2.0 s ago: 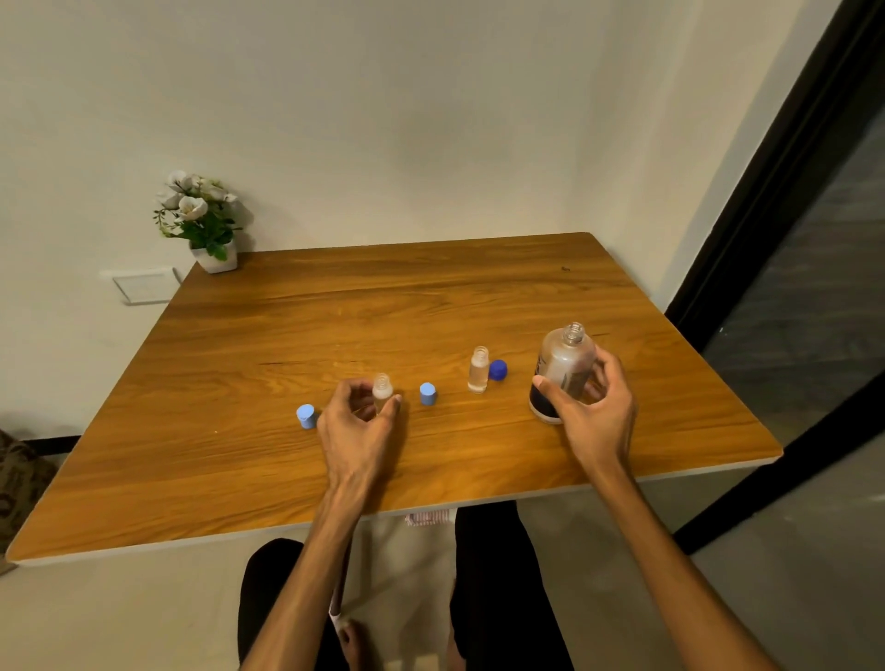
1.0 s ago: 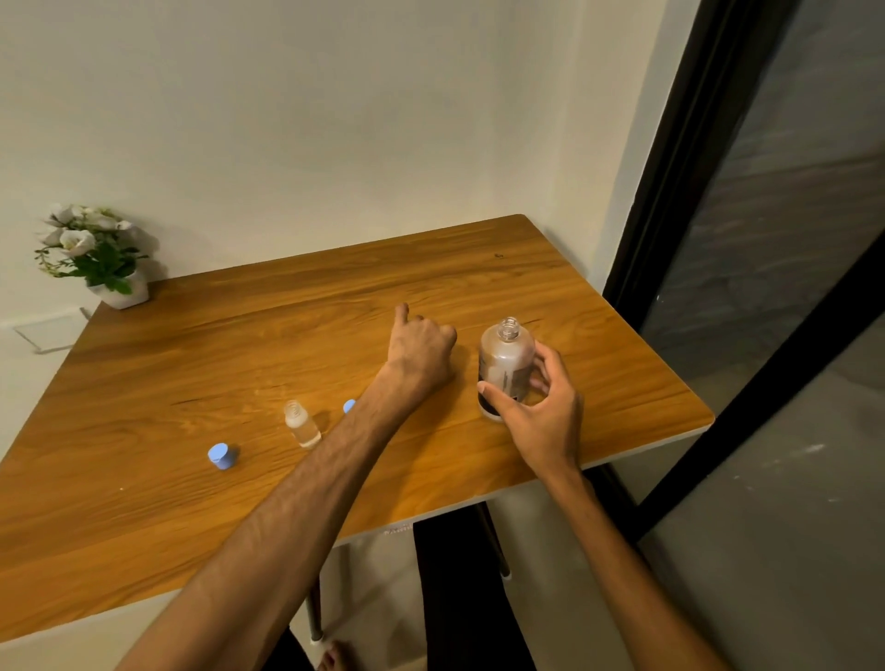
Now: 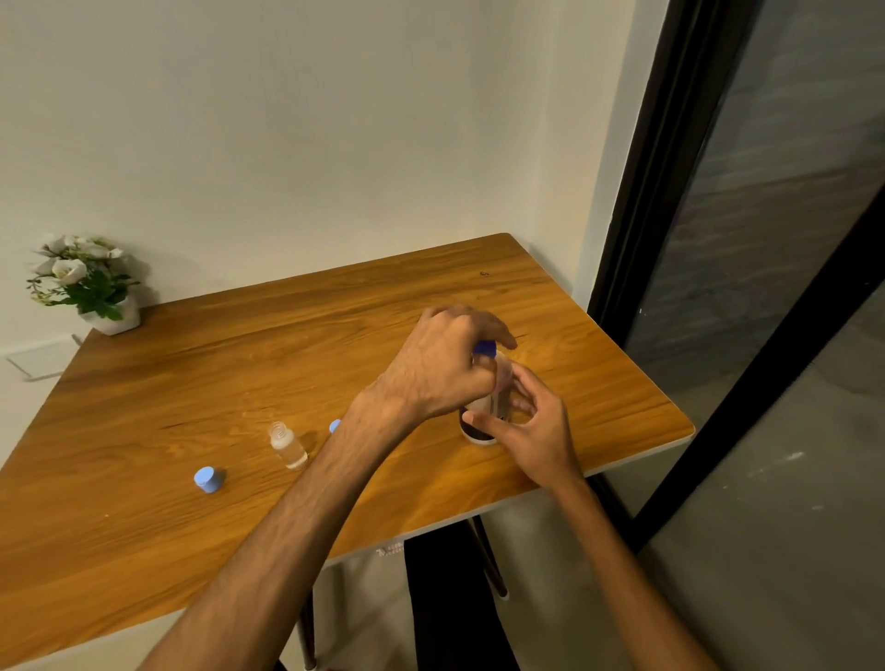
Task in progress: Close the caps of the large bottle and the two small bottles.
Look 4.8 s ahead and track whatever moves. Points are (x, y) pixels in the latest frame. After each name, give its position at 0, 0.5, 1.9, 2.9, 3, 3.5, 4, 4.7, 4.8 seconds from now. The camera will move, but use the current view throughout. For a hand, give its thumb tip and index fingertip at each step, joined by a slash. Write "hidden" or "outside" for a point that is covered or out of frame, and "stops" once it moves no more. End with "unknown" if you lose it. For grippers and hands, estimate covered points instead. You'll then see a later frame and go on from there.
small clear bottle: (385, 389) (385, 389) hidden (388, 402) (390, 412) hidden hidden hidden (381, 423)
small light blue cap: (335, 426) (335, 426) (335, 426) (356, 395) (370, 384) (382, 404) stops
left hand: (488, 355)/(509, 341) (500, 346)/(497, 332) (485, 353)/(487, 316) (364, 391)/(360, 387) (381, 379)/(374, 380) (389, 410)/(406, 396) (388, 407)/(388, 394) (254, 438)/(262, 417) (217, 465)/(214, 440)
right hand: (466, 415)/(493, 360) (466, 417)/(494, 362) (477, 418)/(527, 360) (378, 418)/(388, 391) (382, 426)/(389, 400) (387, 426)/(393, 406) (398, 441)/(392, 407) (322, 430)/(343, 388) (288, 452)/(322, 395)

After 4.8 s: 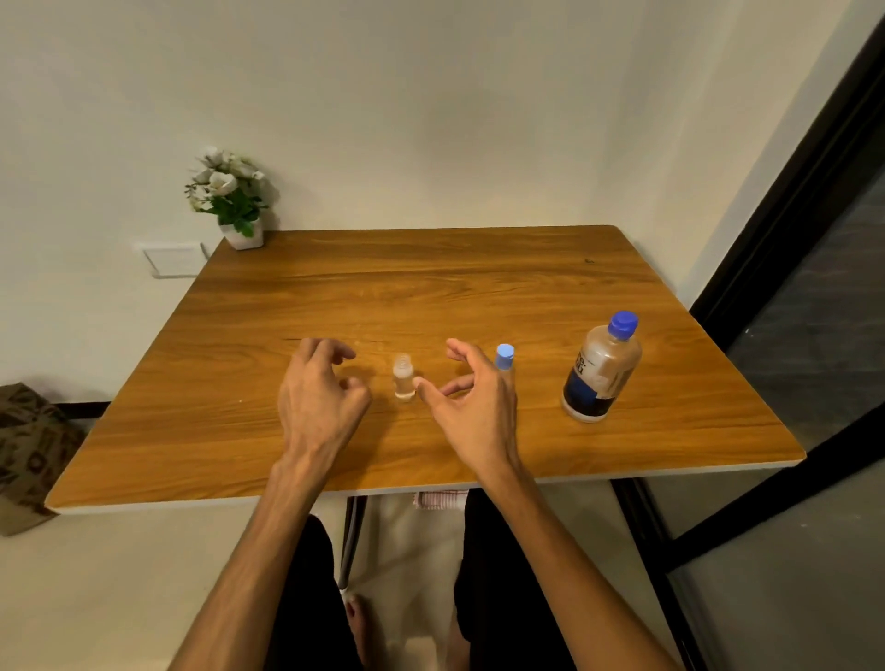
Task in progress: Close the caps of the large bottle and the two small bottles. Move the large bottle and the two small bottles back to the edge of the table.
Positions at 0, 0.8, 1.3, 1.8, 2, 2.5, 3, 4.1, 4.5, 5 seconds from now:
large clear bottle with dark blue label: (602, 371) (602, 371) (602, 371) (602, 371) (602, 371) (602, 371) (602, 371) (299, 208) (294, 200) (296, 193)
dark blue bottle cap: (622, 325) (622, 325) (622, 325) (622, 325) (622, 325) (622, 325) (622, 325) (289, 168) (286, 163) (286, 154)
small light blue cap: (335, 387) (399, 359) stops
left hand: (352, 378)/(350, 356) (405, 362)/(402, 351) (409, 365)/(410, 367) (405, 369)/(418, 369) (406, 368)/(403, 356) (441, 364)/(431, 341) (568, 360)/(557, 333) (300, 199)/(279, 190) (297, 203)/(271, 195) (386, 316)/(379, 293)
right hand: (416, 381)/(450, 338) (392, 388)/(402, 365) (400, 387)/(401, 374) (400, 390)/(401, 376) (405, 398)/(401, 373) (429, 400)/(439, 374) (582, 380)/(643, 347) (300, 217)/(310, 202) (297, 214)/(324, 195) (430, 267)/(433, 256)

